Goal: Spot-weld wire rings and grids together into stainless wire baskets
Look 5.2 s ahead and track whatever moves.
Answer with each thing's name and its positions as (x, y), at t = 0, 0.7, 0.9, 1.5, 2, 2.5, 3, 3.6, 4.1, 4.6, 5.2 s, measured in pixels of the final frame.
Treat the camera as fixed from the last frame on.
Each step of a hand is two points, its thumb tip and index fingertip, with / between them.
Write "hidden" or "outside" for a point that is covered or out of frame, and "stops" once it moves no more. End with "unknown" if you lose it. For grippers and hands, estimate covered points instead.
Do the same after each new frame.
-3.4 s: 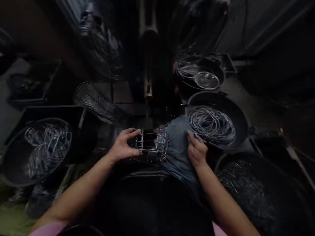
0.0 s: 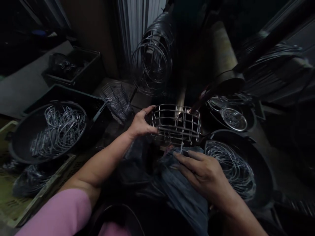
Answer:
oval wire basket: hidden (179, 142) (180, 138) (188, 126) (189, 125) (189, 123) (189, 122) (188, 114) (179, 126) (176, 139) (185, 127)
right hand: (177, 162)/(171, 155) (180, 156)/(174, 151) (181, 153)/(174, 144) (188, 135)/(181, 132) (189, 128)/(183, 126) (189, 125)/(183, 124) (188, 122)/(183, 121) (189, 138)/(187, 131) (177, 162)/(172, 153) (179, 154)/(172, 144) (189, 133)/(182, 130)

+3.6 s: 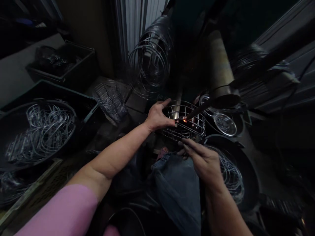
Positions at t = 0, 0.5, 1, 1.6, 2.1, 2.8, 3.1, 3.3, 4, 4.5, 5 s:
oval wire basket: (183, 121) (175, 134) (171, 148) (181, 135) (177, 130) (178, 121) (175, 127) (169, 144) (180, 141) (181, 131) (178, 126)
left hand: (175, 125)/(170, 99) (165, 141)/(161, 115) (161, 157)/(165, 127) (168, 141)/(172, 113) (171, 134)/(172, 108) (172, 128)/(167, 99) (162, 140)/(157, 113) (159, 154)/(163, 123) (167, 148)/(175, 121) (171, 135)/(177, 110) (174, 128)/(177, 104)
right hand: (185, 147)/(182, 140) (172, 175)/(167, 164) (174, 163)/(167, 152) (185, 142)/(178, 138) (183, 132)/(178, 130) (188, 145)/(187, 138) (173, 167)/(168, 156) (168, 167)/(162, 164) (182, 152)/(174, 148) (186, 137)/(178, 134) (186, 127)/(180, 123)

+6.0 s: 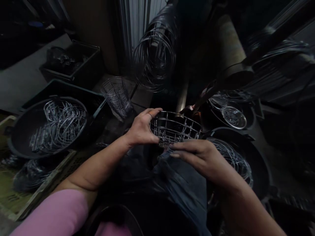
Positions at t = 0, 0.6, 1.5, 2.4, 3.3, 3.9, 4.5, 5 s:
oval wire basket: (176, 130) (185, 131) (189, 122) (187, 112) (181, 135) (186, 125) (186, 120) (183, 117)
left hand: (162, 139)/(164, 110) (170, 139)/(173, 113) (176, 125)/(176, 101) (176, 124)/(166, 100) (172, 142)/(177, 116) (179, 132)/(182, 106) (180, 125)/(180, 100) (182, 118)/(181, 95)
right hand: (174, 151)/(168, 151) (187, 142)/(178, 136) (189, 121)/(184, 120) (192, 145)/(188, 134) (181, 148)/(174, 138) (189, 135)/(181, 131) (190, 124)/(184, 121) (190, 116)/(185, 114)

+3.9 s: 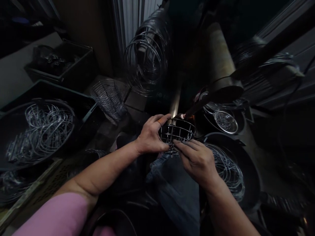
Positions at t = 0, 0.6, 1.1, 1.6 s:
oval wire basket: (177, 135) (177, 130) (175, 126) (173, 120)
left hand: (170, 143)/(173, 115) (171, 135)/(172, 108) (174, 127)/(172, 102) (174, 121)/(171, 96)
right hand: (180, 147)/(172, 141) (181, 134)/(175, 131) (181, 125)/(176, 123) (197, 129)/(198, 123)

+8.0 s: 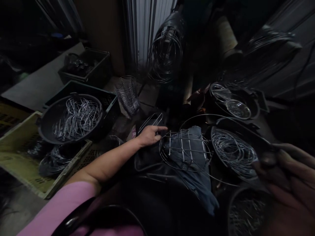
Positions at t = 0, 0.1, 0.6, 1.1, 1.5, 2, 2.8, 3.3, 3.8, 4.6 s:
wire grid frame with prongs: (185, 148) (186, 148) (183, 147) (179, 144) (180, 145) (180, 146) (180, 149) stops
oval wire ring: (221, 151) (223, 154) (183, 144) (179, 144) (179, 145) (179, 148) (180, 150) stops
oval wire base with crossbars: (151, 123) (151, 123) (151, 123) (151, 123) (151, 123) (151, 123) (151, 123) (139, 127) (156, 111) (183, 145)
left hand: (162, 138)/(168, 129) (163, 143)/(170, 129) (158, 133)/(162, 126) (158, 134)/(160, 122) (157, 137)/(161, 120) (154, 142)/(162, 127) (160, 160)/(162, 128) (142, 128)/(137, 111) (142, 110)/(140, 93) (162, 143)/(163, 122)
right hand: (269, 155)/(268, 147) (272, 158)/(273, 151) (213, 137)/(209, 131) (202, 149)/(203, 142) (204, 145)/(202, 138) (199, 150)/(198, 143) (199, 153)/(198, 143) (215, 148)/(215, 143) (202, 131)/(202, 121) (209, 148)/(208, 141)

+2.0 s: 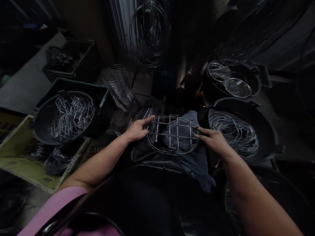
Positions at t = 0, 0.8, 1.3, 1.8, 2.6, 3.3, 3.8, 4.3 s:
oval wire base with crossbars: (141, 118) (141, 118) (128, 120) (140, 99) (176, 132) (176, 131) (177, 135) (174, 134)
left hand: (147, 132)/(155, 116) (155, 150)/(154, 117) (132, 120)/(124, 103) (124, 100)/(121, 81) (153, 133)/(153, 111) (156, 126)/(160, 106) (155, 143)/(160, 116) (144, 93)/(136, 70)
right hand: (194, 134)/(192, 128) (194, 137)/(193, 128) (209, 131)/(209, 126) (192, 114)/(193, 105) (201, 132)/(201, 125) (201, 135)/(200, 127) (198, 140)/(199, 133) (204, 137)/(201, 136)

